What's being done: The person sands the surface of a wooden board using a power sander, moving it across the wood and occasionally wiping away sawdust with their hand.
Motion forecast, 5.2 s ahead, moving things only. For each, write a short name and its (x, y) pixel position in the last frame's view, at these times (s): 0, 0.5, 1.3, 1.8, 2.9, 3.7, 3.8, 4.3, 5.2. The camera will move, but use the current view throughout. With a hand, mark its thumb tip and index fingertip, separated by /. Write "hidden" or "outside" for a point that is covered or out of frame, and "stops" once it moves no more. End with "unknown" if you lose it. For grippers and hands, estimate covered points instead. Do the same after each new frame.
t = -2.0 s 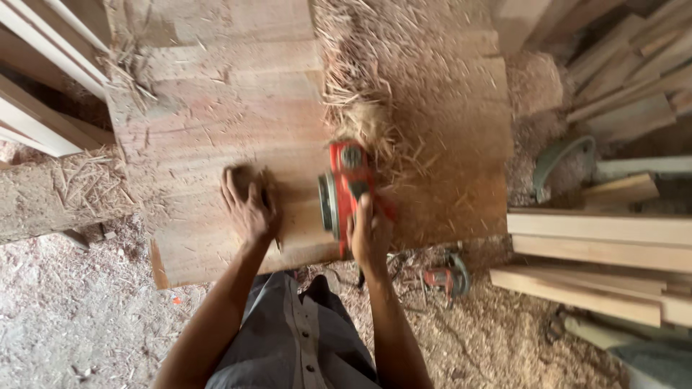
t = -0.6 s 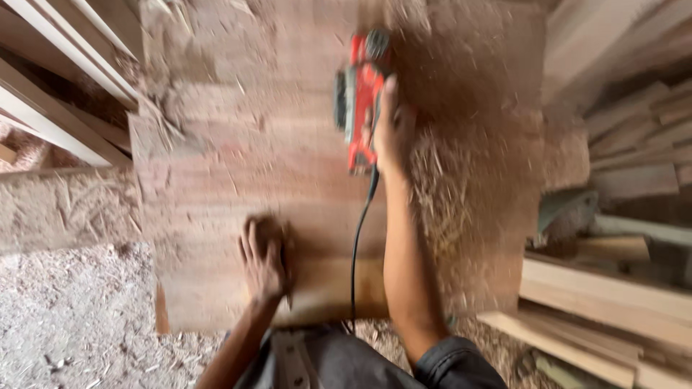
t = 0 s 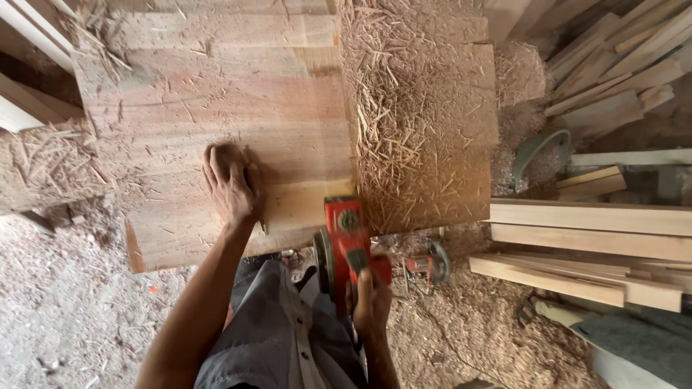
red electric hand planer: (346, 251) (320, 61) outside (336, 163) outside outside (314, 34) (350, 243) outside
thin wooden stick: (256, 197) (263, 190) (266, 177) (259, 191) (263, 186) (264, 190) (266, 188) (260, 193) (268, 168)
left hand: (250, 163)/(241, 165) (256, 151)/(246, 150) (264, 148)/(253, 149) (256, 156)/(245, 151) (257, 150)/(247, 145) (259, 154)/(246, 151) (259, 153)/(246, 152) (256, 154)/(242, 146) (262, 136)/(253, 126)
right hand: (367, 272)/(350, 282) (336, 34)/(322, 67) outside (358, 181)/(342, 203) outside outside/(310, 17) (332, 18)/(318, 62) (373, 264)/(355, 275) outside

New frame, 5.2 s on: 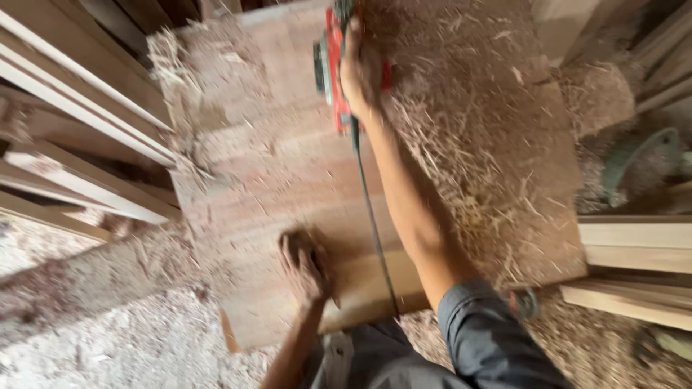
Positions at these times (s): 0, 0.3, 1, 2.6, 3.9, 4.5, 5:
red electric hand planer: (341, 67) (325, 51) (451, 379) (532, 372) outside (415, 275) (375, 86)
thin wooden stick: (327, 279) (323, 277) (310, 283) hidden (293, 257) (302, 268) (311, 249)
left hand: (318, 247)/(308, 238) (314, 246)/(306, 241) (296, 257)/(296, 259) (424, 104)/(422, 93) (291, 270)/(288, 268) (305, 277)/(291, 275) (313, 262)/(294, 257)
right hand: (354, 24)/(344, 56) (335, 22)/(328, 37) (480, 386)/outside (565, 362)/(541, 358) outside (428, 267)/(415, 278) (389, 38)/(379, 69)

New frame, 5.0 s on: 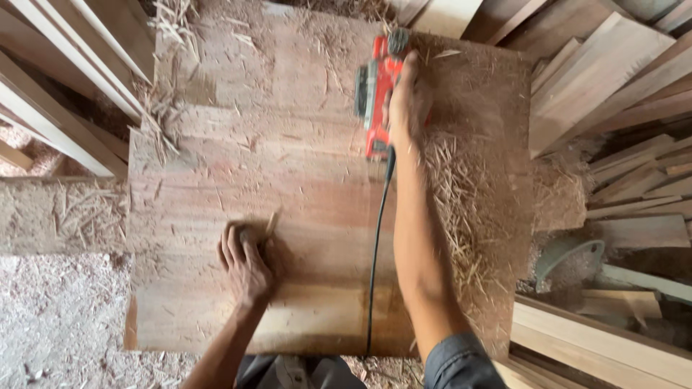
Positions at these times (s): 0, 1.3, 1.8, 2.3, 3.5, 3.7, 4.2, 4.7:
red electric hand planer: (384, 95) (372, 297) (378, 189) (379, 109) outside outside stops
thin wooden stick: (269, 228) (265, 248) (274, 240) (276, 235) (283, 247) (320, 289) (361, 366) (375, 353)
left hand: (268, 241)/(250, 230) (259, 264)/(242, 253) (268, 258)/(251, 241) (270, 250)/(259, 242) (279, 261)/(271, 260) (315, 307)/(311, 287) (381, 380)/(372, 373) (377, 361)/(380, 361)
right hand: (412, 58)/(393, 82) (396, 302)/(371, 323) (410, 168)/(386, 174) (412, 76)/(389, 96) outside outside outside outside

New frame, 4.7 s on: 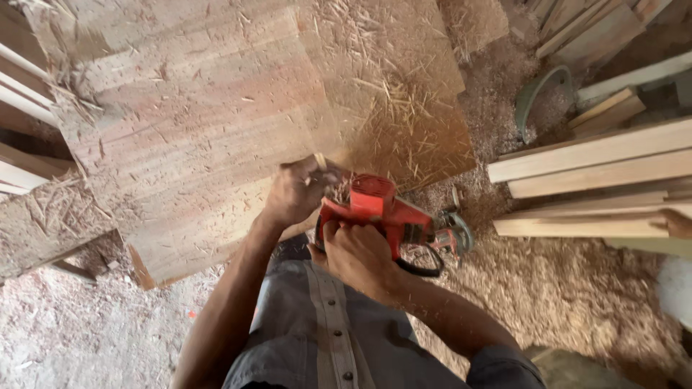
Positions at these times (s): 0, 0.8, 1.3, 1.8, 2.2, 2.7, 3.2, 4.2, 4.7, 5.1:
red electric hand planer: (370, 214) (366, 220) (346, 231) (301, 112) (263, 9) outside (296, 140) outside outside (273, 62)
thin wooden stick: (321, 164) (212, 190) (217, 204) (227, 200) (227, 192) (223, 195) (220, 208) (233, 202) (232, 194) (234, 205)
left hand: (325, 169)/(330, 172) (197, 168)/(210, 176) (211, 185)/(215, 199) (222, 187)/(220, 192) (226, 180)/(220, 183) (224, 184)/(217, 187) (217, 195)/(211, 197) (233, 190)/(224, 190) (234, 182)/(226, 184) (230, 195)/(223, 197)
right hand: (312, 249)/(341, 241) (369, 227)/(367, 235) (366, 237)/(353, 251) (313, 91)/(315, 130) outside/(274, 0) outside (311, 150)/(310, 175) outside outside (282, 48)/(281, 79)

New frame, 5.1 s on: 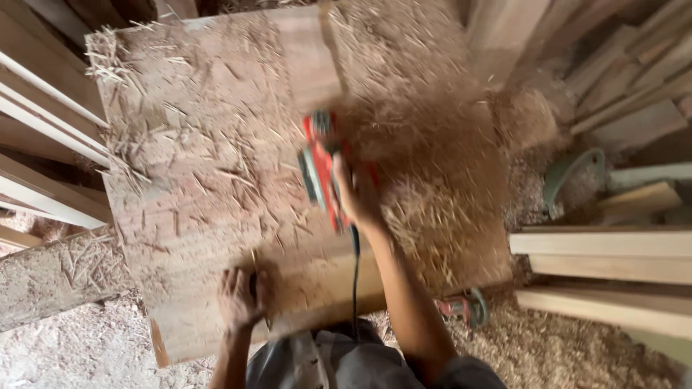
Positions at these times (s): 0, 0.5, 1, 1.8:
red electric hand planer: (328, 171) (398, 378) (372, 275) (330, 58)
thin wooden stick: (259, 285) (259, 278) (283, 286) (294, 281)
left hand: (258, 275)/(250, 275) (259, 264)/(255, 266) (280, 271)/(269, 271) (294, 266)/(284, 266)
right hand: (340, 162)/(331, 185) outside (388, 275)/(374, 301) (341, 14)/(342, 47)

